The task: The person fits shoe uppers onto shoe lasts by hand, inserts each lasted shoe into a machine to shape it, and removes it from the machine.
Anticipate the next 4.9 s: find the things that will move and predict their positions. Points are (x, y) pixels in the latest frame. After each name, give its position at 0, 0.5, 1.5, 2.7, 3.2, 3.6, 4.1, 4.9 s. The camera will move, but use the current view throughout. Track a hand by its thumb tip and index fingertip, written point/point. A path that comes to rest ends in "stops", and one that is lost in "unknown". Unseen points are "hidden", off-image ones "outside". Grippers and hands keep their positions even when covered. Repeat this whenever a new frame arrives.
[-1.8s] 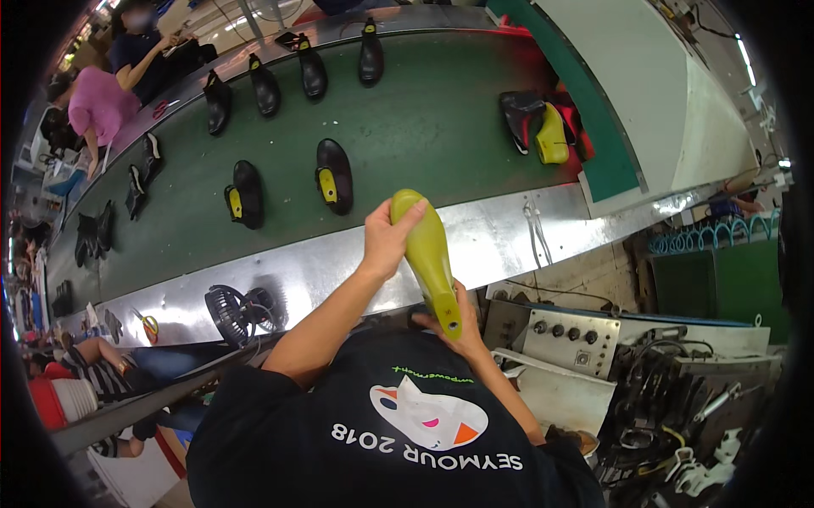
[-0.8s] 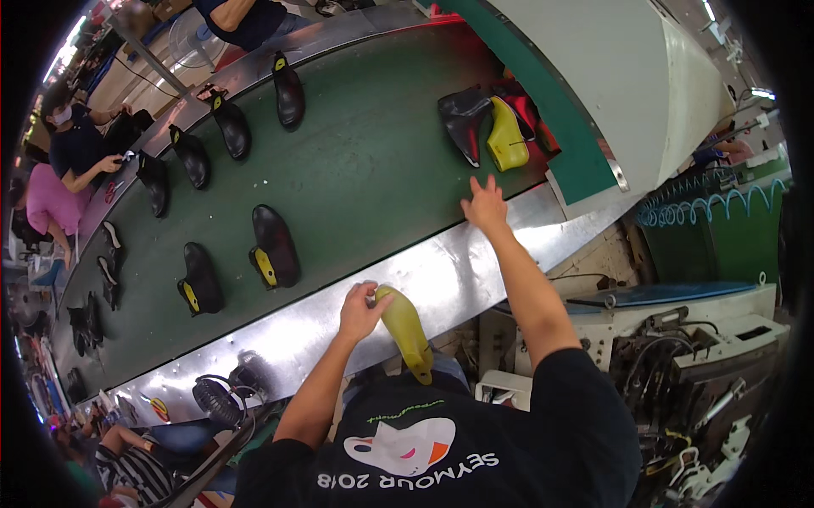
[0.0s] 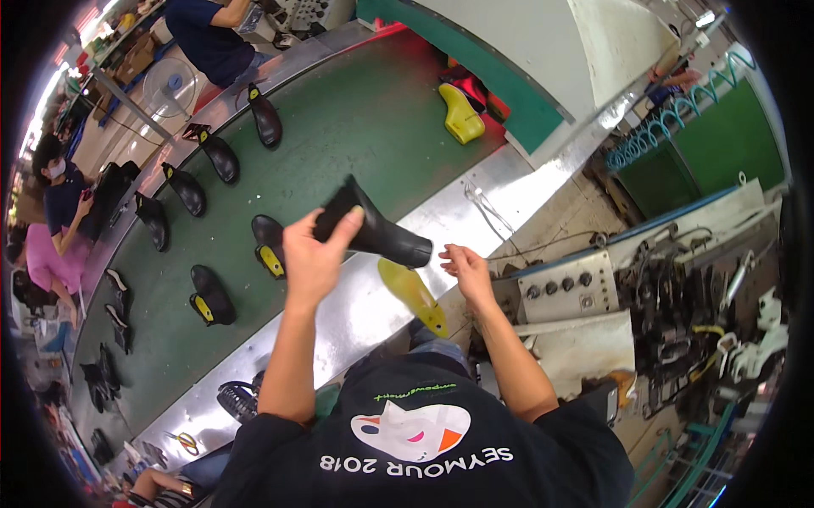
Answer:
yellow shoe last: (412, 293) (412, 293) (436, 310) (415, 275) (494, 347) (554, 389) (592, 404) (617, 465)
black leather shoe upper: (371, 229) (420, 318) (416, 288) (416, 284) (482, 320) (533, 352) (569, 368) (618, 417)
left hand: (367, 215)/(362, 214) (390, 269)/(395, 274) (399, 252)/(388, 257) (402, 249)/(401, 258) (484, 252)/(481, 271) (548, 290)/(537, 297) (593, 306)/(581, 310) (649, 400)/(638, 385)
right hand: (458, 247)/(451, 245) (478, 323)/(453, 327) (446, 302)/(440, 304) (483, 330)/(476, 326) (472, 372)/(525, 358) (515, 398)/(564, 387) (547, 415)/(593, 402) (616, 414)/(608, 407)

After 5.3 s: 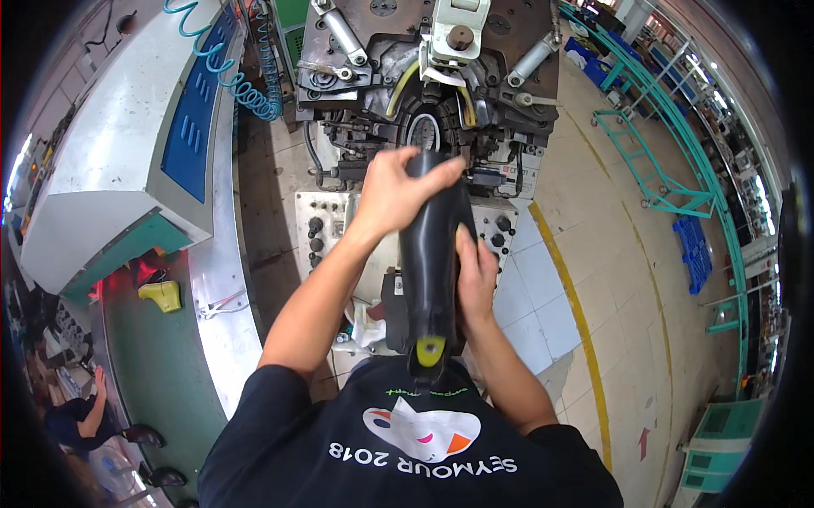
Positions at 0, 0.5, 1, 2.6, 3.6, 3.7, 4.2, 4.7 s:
yellow shoe last: (430, 345) (436, 220) (435, 205) (428, 233) (426, 214) (431, 213) (426, 213) (430, 202)
black leather shoe upper: (434, 260) (432, 170) (428, 163) (429, 174) (426, 176) (431, 174) (426, 178) (431, 170)
left hand: (465, 172)/(442, 179) (412, 143)/(424, 164) (412, 136)/(422, 161) (411, 147)/(431, 167) (385, 253)/(390, 275) (376, 282)/(382, 302) (363, 361)/(366, 373) (350, 397)/(347, 402)
right hand: (470, 233)/(458, 232) (463, 157)/(444, 160) (460, 150)/(444, 158) (460, 160)/(441, 172) (467, 197)/(457, 204) (463, 195)/(455, 199) (452, 185)/(431, 185) (457, 179)/(431, 180)

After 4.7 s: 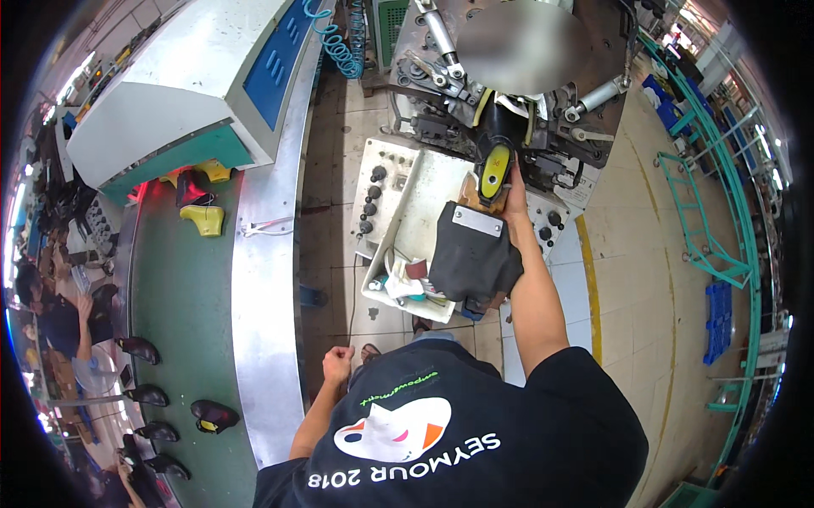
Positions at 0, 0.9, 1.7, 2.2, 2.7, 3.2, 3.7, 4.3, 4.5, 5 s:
yellow shoe last: (493, 171) (503, 165) (486, 163) (487, 165) (497, 178) (434, 185) (266, 331) (249, 380) stops
black leather shoe upper: (501, 144) (506, 137) (494, 137) (495, 137) (502, 147) (433, 192) (265, 336) (246, 384) stops
left hand: (360, 349)/(355, 354) (353, 370)/(349, 374) (353, 373)/(349, 377) (355, 371)/(351, 374) (371, 371)/(366, 375) (358, 334)/(355, 331) (292, 358)/(250, 335) (243, 379)/(235, 377) (237, 382)/(245, 381) (243, 380)/(239, 380)
right hand: (523, 157)/(499, 153) (526, 156)/(510, 148) (515, 154)/(494, 149) (515, 156)/(495, 152) (525, 162)/(503, 158) (467, 188)/(442, 196) (289, 324)/(285, 343) (259, 351)/(276, 350) (238, 363)/(254, 366) (237, 357)/(251, 362)

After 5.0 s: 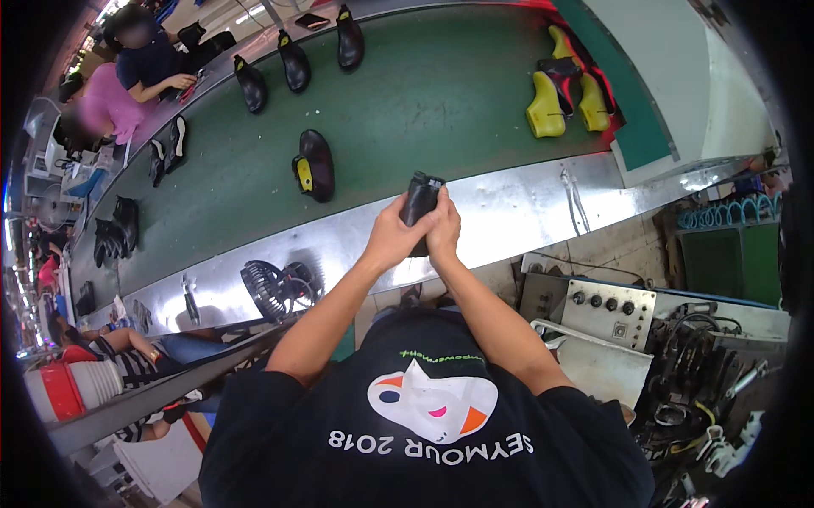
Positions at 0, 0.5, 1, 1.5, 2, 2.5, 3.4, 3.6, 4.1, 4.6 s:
yellow shoe last: (421, 211) (455, 220) (450, 219) (458, 189) (461, 184) (447, 211) (435, 215) (425, 209) (356, 134) (355, 144)
black leather shoe upper: (421, 213) (456, 219) (450, 217) (459, 187) (462, 183) (447, 208) (435, 212) (426, 206) (372, 150) (362, 139)
left hand: (443, 220)/(427, 201) (472, 247)/(455, 204) (469, 250)/(446, 203) (458, 227)/(459, 177) (459, 222)/(457, 179) (437, 252)/(446, 206) (446, 226)/(443, 193) (429, 225)/(407, 196) (376, 148)/(362, 157) (414, 244)/(398, 227)
right hand: (452, 190)/(441, 199) (472, 190)/(476, 198) (467, 189)/(472, 199) (467, 231)/(483, 189) (472, 227)/(485, 192) (448, 244)/(475, 205) (435, 228)/(450, 203) (425, 240)/(456, 209) (482, 252)/(501, 238) (530, 161)/(558, 145)

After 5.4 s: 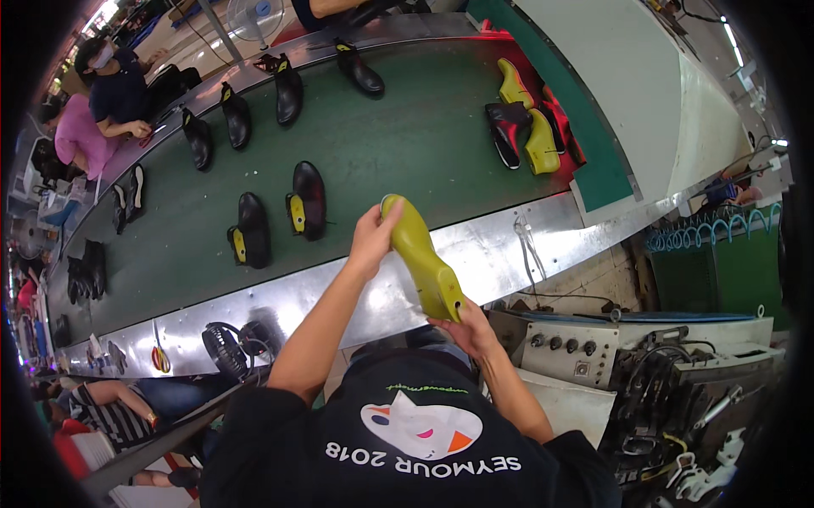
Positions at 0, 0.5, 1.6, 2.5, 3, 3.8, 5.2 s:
yellow shoe last: (424, 259) (432, 301) (440, 299) (440, 299) (438, 334) (456, 303) outside
black leather shoe upper: (506, 130) (506, 130) (481, 164) (437, 353) (427, 297) (436, 297) (535, 500)
left hand: (405, 208)/(406, 211) (432, 250)/(431, 254) (444, 264)/(427, 225) (431, 310)/(429, 309) (426, 257)/(413, 255) (428, 246)/(417, 259) (579, 490)/(573, 474)
right hand: (463, 311)/(448, 287) (432, 347)/(451, 331) (500, 190)/(503, 182) (466, 366)/(452, 353) (451, 318)/(441, 310) (464, 327)/(451, 322) (540, 490)/(536, 480)

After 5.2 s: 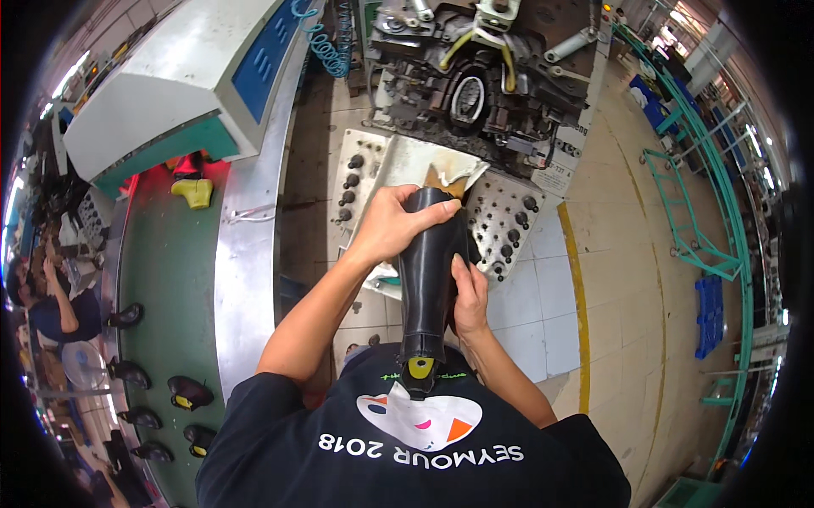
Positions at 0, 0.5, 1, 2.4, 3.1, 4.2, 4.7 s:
yellow shoe last: (420, 366) (478, 190) (472, 125) (464, 142) (461, 138) (461, 145) (472, 152)
black leather shoe upper: (429, 279) (472, 160) (471, 118) (469, 128) (470, 123) (480, 133) (487, 133)
left hand: (457, 208)/(442, 215) (464, 116)/(474, 142) (461, 94)/(472, 117) (451, 111)/(469, 129) (460, 93)/(470, 119) (377, 248)/(388, 267) (351, 323)/(353, 336)
right hand: (465, 259)/(449, 262) (507, 143)/(489, 144) (502, 116)/(484, 114) (501, 132)/(486, 135) (500, 117)/(483, 126) (507, 146)/(489, 148) (511, 144)/(492, 139)

